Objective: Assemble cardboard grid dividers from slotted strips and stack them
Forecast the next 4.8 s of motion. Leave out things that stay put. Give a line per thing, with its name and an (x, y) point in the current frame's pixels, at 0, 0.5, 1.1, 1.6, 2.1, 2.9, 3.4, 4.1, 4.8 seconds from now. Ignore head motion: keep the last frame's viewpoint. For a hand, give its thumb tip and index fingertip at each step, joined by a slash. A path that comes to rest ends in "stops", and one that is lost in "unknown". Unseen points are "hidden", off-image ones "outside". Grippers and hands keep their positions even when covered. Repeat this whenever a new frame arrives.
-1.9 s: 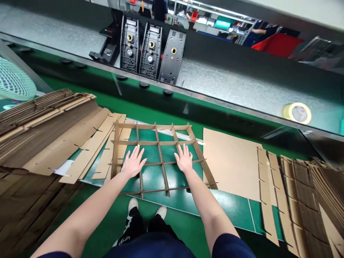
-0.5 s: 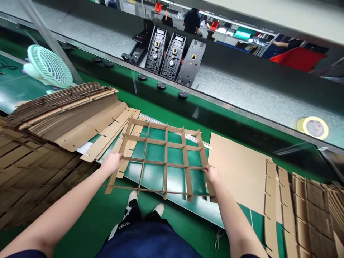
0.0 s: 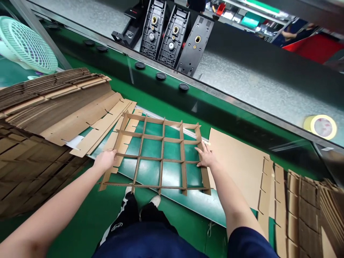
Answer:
assembled cardboard grid divider: (156, 154) (157, 155) (162, 156) (122, 156) outside hidden hidden hidden hidden
short slotted cardboard strip: (118, 135) (118, 135) (118, 135) hidden hidden hidden hidden hidden (105, 128)
left hand: (114, 156)/(116, 154) (113, 157)/(116, 155) (108, 158)/(111, 155) outside unknown
right hand: (198, 166)/(195, 149) (198, 145)/(200, 138) (209, 142)/(206, 142) (175, 114)/(174, 113) outside unknown

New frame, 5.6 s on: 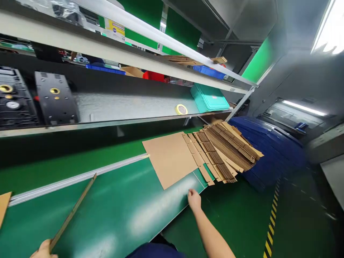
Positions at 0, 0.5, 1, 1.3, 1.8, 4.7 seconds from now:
short slotted cardboard strip: hidden hidden (93, 198) (71, 228) (72, 229) (88, 203)
long slotted cardboard strip: (196, 156) (177, 161) (155, 166) (139, 170) (139, 166) (147, 154)

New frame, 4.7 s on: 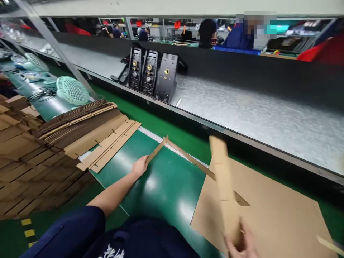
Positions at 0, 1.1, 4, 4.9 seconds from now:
short slotted cardboard strip: (148, 159) (149, 157) (140, 166) (140, 163)
left hand: (147, 161)/(149, 155) (148, 160)/(155, 149) (133, 174)/(136, 167) (134, 170)/(135, 163)

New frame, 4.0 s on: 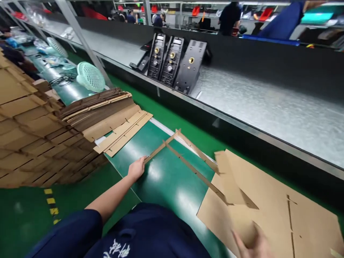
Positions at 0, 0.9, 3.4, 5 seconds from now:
long slotted cardboard strip: hidden (173, 195) (191, 190) (191, 190)
left hand: (144, 163)/(147, 157) (146, 159)/(146, 153) (135, 173)/(137, 168) (133, 176)/(137, 165)

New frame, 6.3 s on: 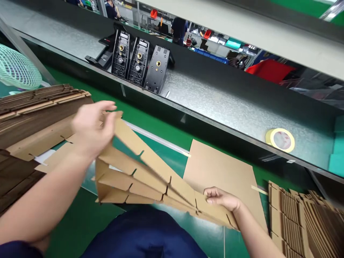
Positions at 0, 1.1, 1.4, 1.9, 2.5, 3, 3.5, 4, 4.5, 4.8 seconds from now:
short slotted cardboard strip: (102, 158) (128, 164) (130, 161) (130, 157) (130, 158) (130, 157) (129, 162) (130, 159) stops
long slotted cardboard strip: (172, 179) (177, 147) (179, 148) (179, 148) (181, 147) (182, 141) (176, 140) stops
long slotted cardboard strip: (159, 185) (172, 156) (176, 156) (173, 153) (175, 153) (176, 154) (171, 153) stops
long slotted cardboard strip: (153, 192) (168, 178) (168, 185) (172, 182) (172, 184) (171, 185) (168, 184) (161, 179) (167, 174) (167, 174)
long slotted cardboard strip: (150, 199) (167, 199) (163, 201) (165, 197) (168, 198) (168, 199) (163, 200) (156, 201) (162, 197) (162, 197)
left hand: (114, 117)/(111, 106) (128, 166)/(130, 160) (127, 163)/(131, 157) (131, 154)/(131, 142) (132, 154)/(136, 141) (131, 154)/(134, 143) (137, 154)/(135, 142) (143, 199)/(147, 190) (141, 197)/(148, 194) (141, 197)/(149, 195)

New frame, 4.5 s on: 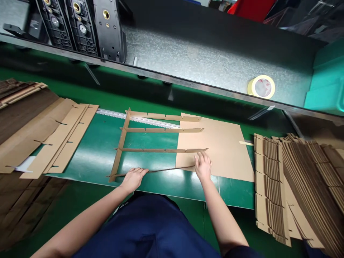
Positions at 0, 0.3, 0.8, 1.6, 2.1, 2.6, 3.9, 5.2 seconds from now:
long slotted cardboard strip: (161, 170) (162, 170) (165, 170) (156, 170) (112, 176) (151, 175) (154, 174) (159, 174)
short slotted cardboard strip: (55, 140) (55, 140) (55, 140) (64, 136) (173, 148) (229, 148) (205, 138) (204, 143)
left hand: (141, 175)/(148, 171) (141, 175)/(149, 171) (144, 179)/(151, 172) (60, 156)/(43, 154) (140, 175)/(141, 165) (198, 172)/(203, 166) (200, 174)/(203, 171) (196, 132)/(198, 129)
right hand: (196, 158)/(196, 153) (188, 172)/(190, 166) (188, 173)/(191, 168) (165, 174)/(170, 168) (141, 167)/(141, 164) (221, 164)/(221, 165) (207, 155)/(208, 155) (204, 137)/(207, 133)

